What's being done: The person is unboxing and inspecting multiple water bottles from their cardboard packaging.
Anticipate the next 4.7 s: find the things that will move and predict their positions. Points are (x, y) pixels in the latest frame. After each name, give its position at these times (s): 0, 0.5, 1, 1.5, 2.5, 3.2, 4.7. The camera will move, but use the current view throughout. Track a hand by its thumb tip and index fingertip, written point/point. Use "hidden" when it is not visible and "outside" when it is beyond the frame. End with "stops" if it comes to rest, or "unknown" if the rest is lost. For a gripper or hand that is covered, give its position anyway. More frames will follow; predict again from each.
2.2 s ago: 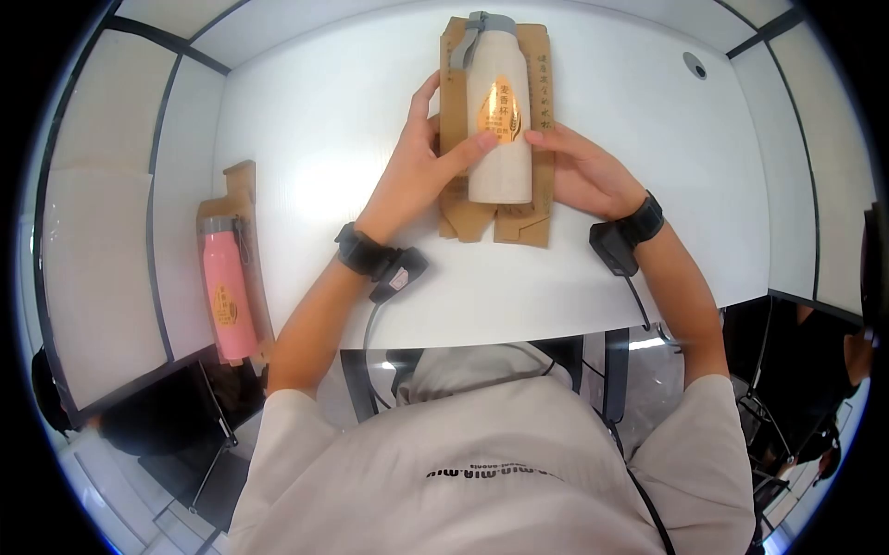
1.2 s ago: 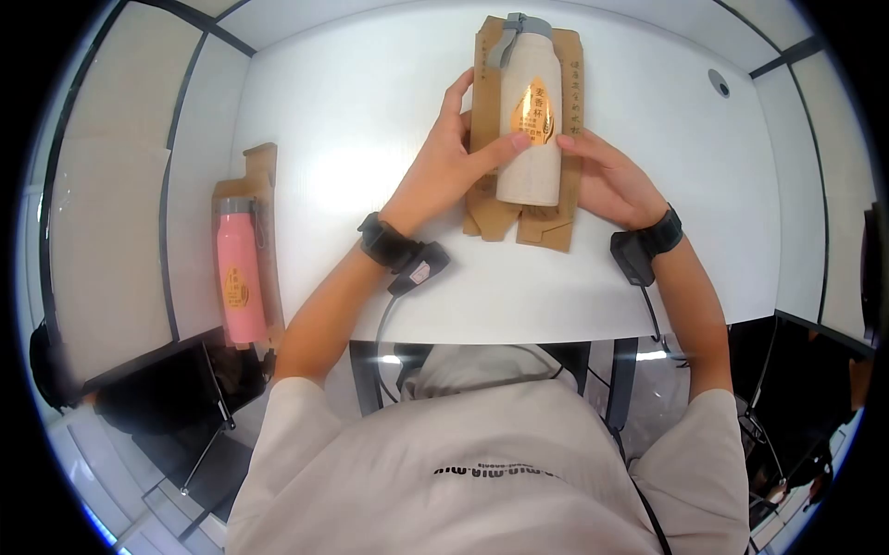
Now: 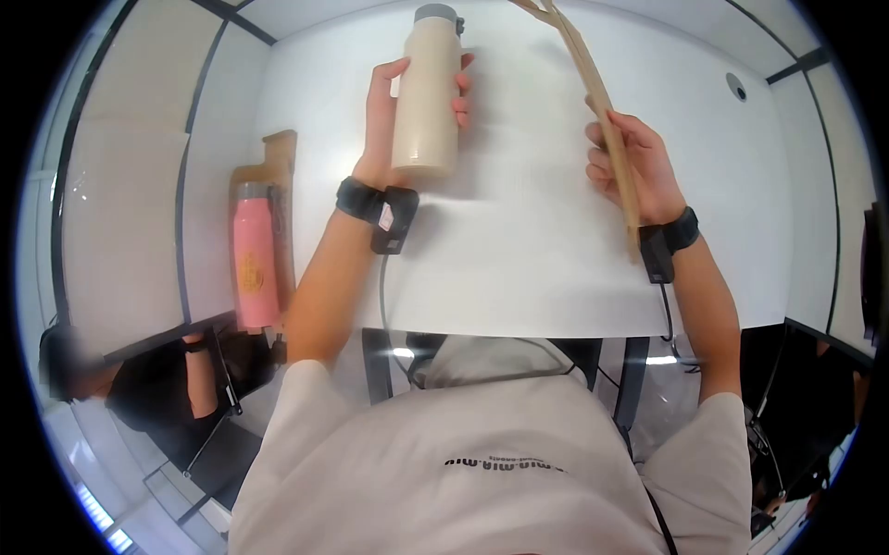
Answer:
beige water bottle with gray cap: (429, 92) (494, 85) (595, 173) (568, 208) (524, 199) (325, 199) (260, 206)
flattened brown cardboard box: (606, 118) (551, 118) (595, 175) (539, 188) (431, 194) (326, 211) (286, 215)
left hand: (406, 58)/(472, 56) (472, 63)/(500, 66) (566, 153)/(537, 77) (513, 246)/(441, 161) (451, 224)/(469, 158) (314, 246)/(300, 181) (184, 301)/(174, 299)
right hand: (617, 115)/(587, 113) (583, 125)/(556, 102) (576, 171)/(547, 120) (536, 192)/(521, 139) (544, 166)/(542, 121) (548, 166)/(544, 123) (549, 163)/(546, 129)

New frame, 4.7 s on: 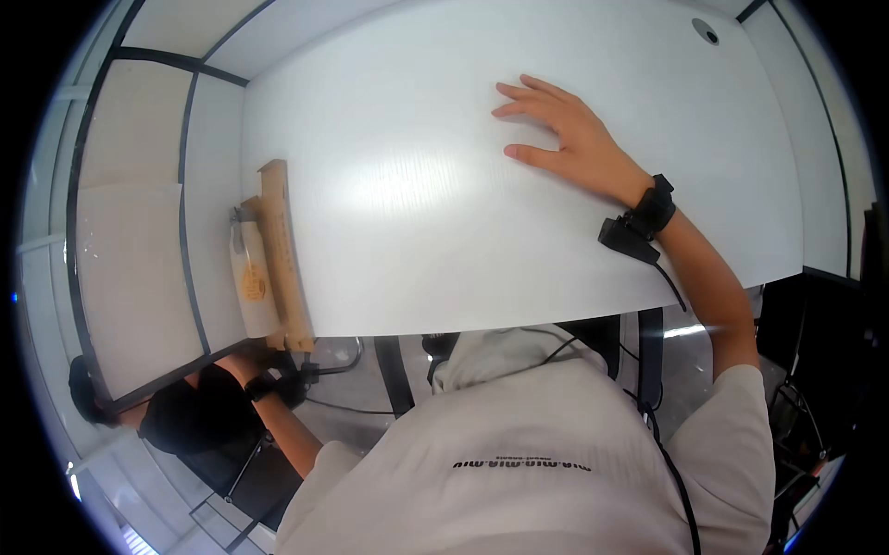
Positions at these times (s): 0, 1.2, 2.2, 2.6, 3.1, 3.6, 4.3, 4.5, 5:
brown and green cardboard box: hidden (210, 290) (521, 120) (493, 114) (487, 119) (495, 94) (434, 78) (434, 83) (437, 84)
left hand: (202, 335)/(193, 335) (297, 349)/(265, 330) (402, 55)/(434, 39) (365, 51)/(397, 38) (365, 46)/(399, 35) (369, 46)/(401, 33) (406, 53)/(405, 41) (408, 56)/(409, 43) (397, 56)/(461, 50)
right hand: (514, 149)/(505, 115) (505, 174)/(477, 96) (541, 77)/(487, 102) (534, 87)/(503, 114) (527, 97)/(497, 124) (549, 81)/(507, 96) (562, 58)/(494, 71) (562, 59)/(494, 77) (546, 76)/(485, 91)

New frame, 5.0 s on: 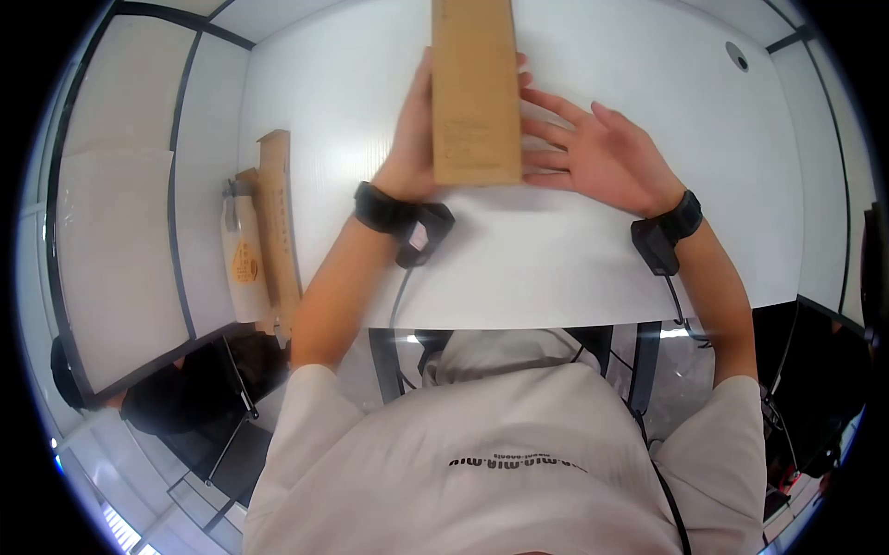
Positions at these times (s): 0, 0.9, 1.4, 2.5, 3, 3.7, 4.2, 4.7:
brown and green cardboard box: (475, 80) (579, 79) (578, 78) (573, 84) (581, 77) (576, 82) (574, 82) (572, 96)
left hand: (437, 44)/(504, 47) (554, 151)/(535, 58) (548, 161)/(534, 57) (550, 173)/(529, 51) (529, 147)/(536, 57) (516, 145)/(538, 57) (530, 140)/(535, 59) (468, 90)/(499, 51)
right hand: (596, 93)/(524, 95) (603, 83)/(558, 75) (600, 83)/(556, 76) (603, 85)/(557, 69) (605, 76)/(554, 69) (606, 78)/(554, 69) (604, 77)/(554, 73) (607, 80)/(557, 81)

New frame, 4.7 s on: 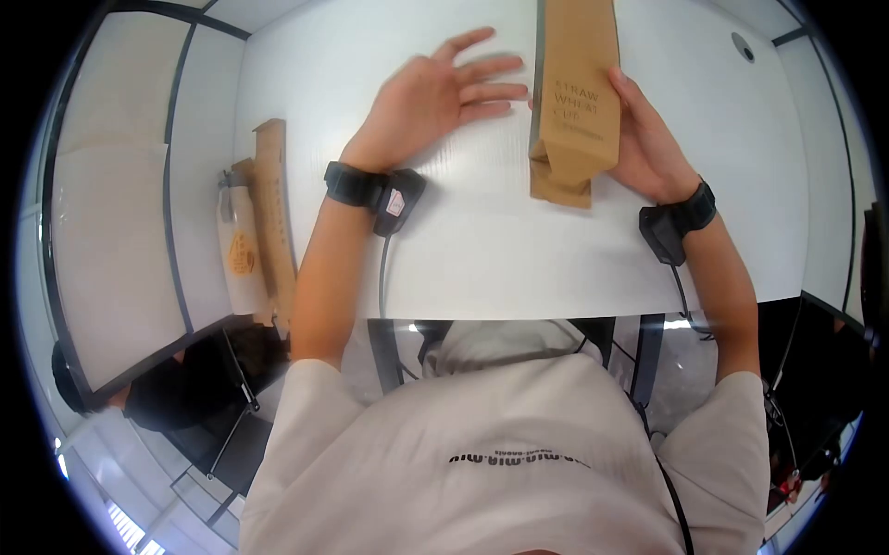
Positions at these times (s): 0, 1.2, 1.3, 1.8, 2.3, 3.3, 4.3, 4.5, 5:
brown and green cardboard box: (576, 80) (574, 121) (572, 122) (558, 146) (559, 135) (571, 103) (590, 79) (582, 79) (574, 88)
green water bottle with gray cap: hidden (444, 30) (441, 30) (430, 66) (410, 49) (334, 59) (418, 45) stops
left hand: (467, 72)/(500, 33) (403, 21)/(452, 53) (396, 22)/(452, 51) (402, 58)/(445, 73) (324, 25)/(389, 19) (299, 32)/(368, 10) (385, 26)/(443, 17) stops
right hand: (613, 64)/(561, 65) (640, 81)/(554, 115) (642, 86)/(555, 119) (633, 127)/(554, 134) (625, 119)/(558, 135) (610, 90)/(556, 99) (616, 58)/(559, 58) (605, 66)/(558, 69) (607, 70)/(556, 74)

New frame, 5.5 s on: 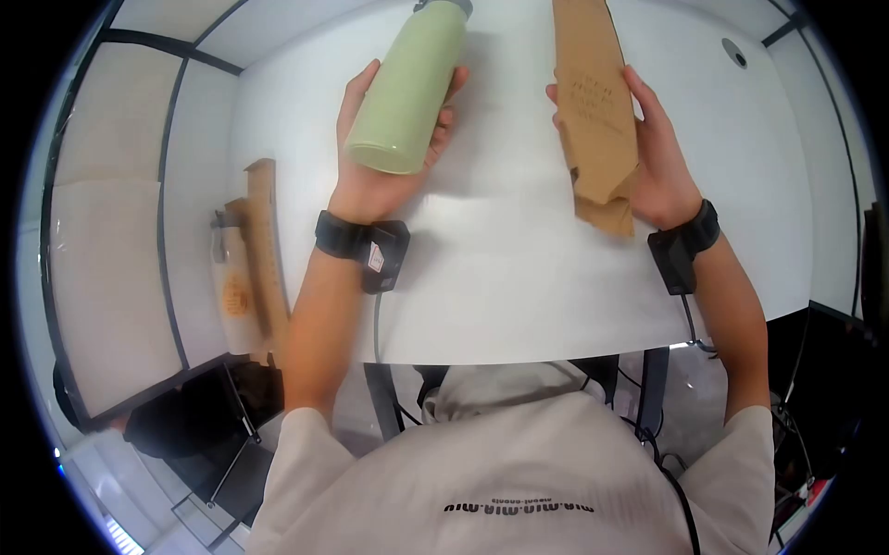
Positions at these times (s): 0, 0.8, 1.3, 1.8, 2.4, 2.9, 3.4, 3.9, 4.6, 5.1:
brown and green cardboard box: (594, 90) (629, 87) (608, 65) (583, 89) (529, 133) (509, 155) stops
green water bottle with gray cap: (408, 86) (432, 95) (465, 118) (411, 79) (530, 107) (523, 145) stops
left hand: (376, 62)/(446, 53) (390, 68)/(469, 62) (421, 84)/(490, 96) (369, 66)/(444, 54) (517, 138)/(484, 68) (498, 111)/(453, 63) stops
right hand: (623, 71)/(563, 80) (663, 58)/(582, 47) (635, 72)/(590, 59) (595, 92)/(578, 78) (560, 111)/(515, 114) (562, 157)/(521, 138) (551, 152)/(517, 129) stops

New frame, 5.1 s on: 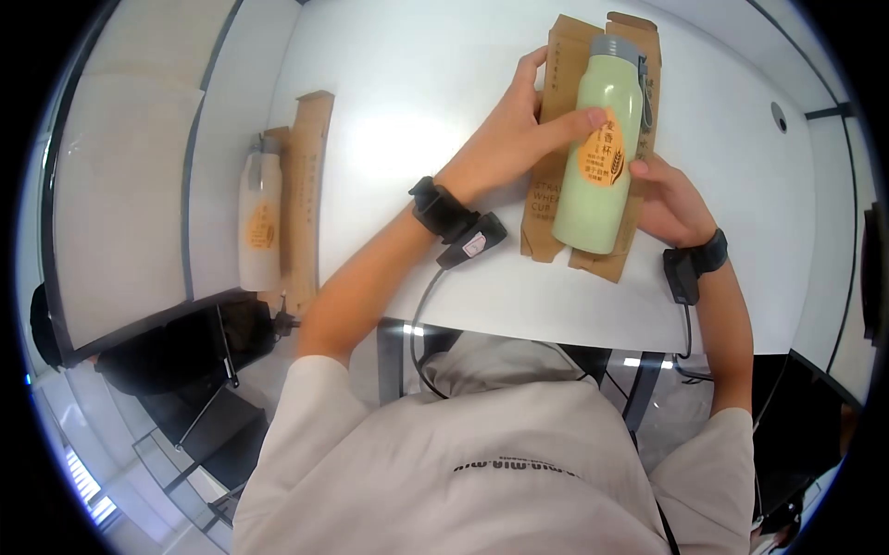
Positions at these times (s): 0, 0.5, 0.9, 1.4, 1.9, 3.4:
left hand: (602, 118)/(555, 52) (606, 120)/(554, 54) (597, 108)/(558, 51) (593, 103)/(561, 54) (586, 95)/(556, 50) (586, 94)/(555, 50)

